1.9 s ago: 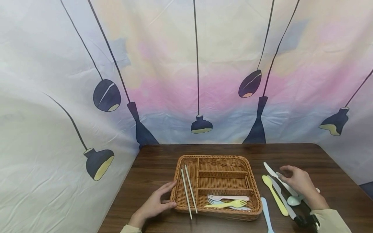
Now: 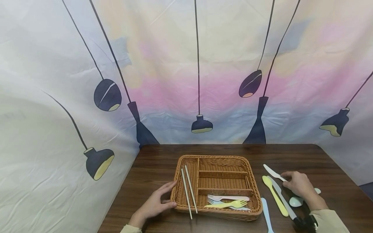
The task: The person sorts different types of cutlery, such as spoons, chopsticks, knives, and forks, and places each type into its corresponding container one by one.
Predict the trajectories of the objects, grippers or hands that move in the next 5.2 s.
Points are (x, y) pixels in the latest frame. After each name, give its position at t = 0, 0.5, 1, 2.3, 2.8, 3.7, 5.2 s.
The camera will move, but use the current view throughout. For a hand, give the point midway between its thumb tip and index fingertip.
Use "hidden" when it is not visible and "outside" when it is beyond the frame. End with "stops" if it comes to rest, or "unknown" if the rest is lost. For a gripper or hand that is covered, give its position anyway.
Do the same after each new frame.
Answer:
white plastic knife: (282, 179) (282, 178) (280, 176) (261, 161) (246, 162) (224, 172) (219, 186)
right hand: (280, 181) (280, 180) (278, 177) (259, 163) (243, 163) (221, 173) (228, 169)

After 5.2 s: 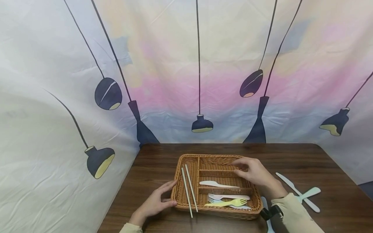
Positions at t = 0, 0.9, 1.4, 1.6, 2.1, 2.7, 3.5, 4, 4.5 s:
right hand: (228, 169) (247, 163) (257, 163) (262, 163) (272, 166) (280, 170) (284, 176) (284, 180) (285, 182)

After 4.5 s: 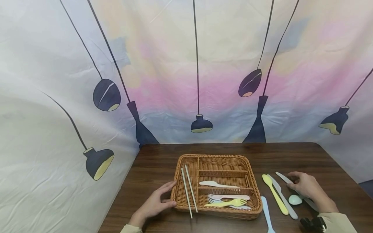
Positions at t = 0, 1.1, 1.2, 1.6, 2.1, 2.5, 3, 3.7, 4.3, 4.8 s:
gray-green plastic knife: (297, 190) (294, 184) (294, 182) (291, 176) (288, 171) (281, 167) (271, 167) (253, 169) (241, 170) (232, 173)
mint green plastic spoon: (302, 197) (307, 191) (307, 189) (320, 182) (320, 180) (304, 174) stops
right hand: (285, 181) (285, 180) (284, 179) (282, 174) (278, 169) (271, 166) (260, 165) (242, 167) (229, 168) (221, 172)

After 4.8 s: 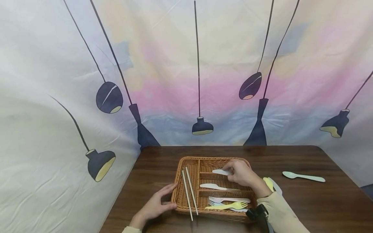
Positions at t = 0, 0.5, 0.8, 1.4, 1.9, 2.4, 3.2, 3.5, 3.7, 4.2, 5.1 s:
gray-green plastic knife: (233, 175) (226, 175) (225, 175) (221, 183) stops
right hand: (221, 174) (214, 175) (212, 175) (211, 173) (214, 173) (217, 171) (231, 167) (238, 167) (243, 167) (255, 168) (269, 176)

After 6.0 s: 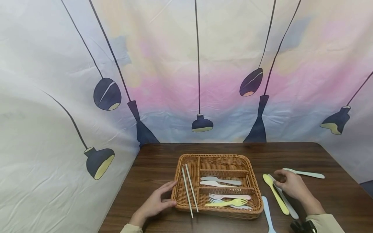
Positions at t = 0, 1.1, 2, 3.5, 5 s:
gray plastic knife: (283, 195) (285, 195) (289, 190) (278, 173) (250, 165)
yellow plastic spoon: (276, 194) (276, 194) (276, 190) (266, 180) (266, 180)
right hand: (272, 179) (273, 184) (275, 183) (267, 170) (236, 162)

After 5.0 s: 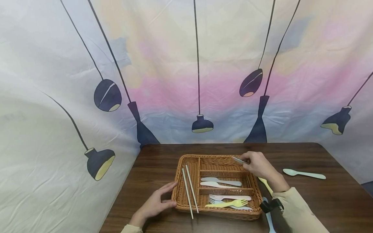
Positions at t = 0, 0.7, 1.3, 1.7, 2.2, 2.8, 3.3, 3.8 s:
gray plastic knife: (251, 166) (240, 165) (233, 167) (230, 168) (226, 173) (225, 182) stops
right hand: (237, 163) (226, 163) (219, 165) (215, 167) (212, 166) (217, 164) (220, 163) (228, 162)

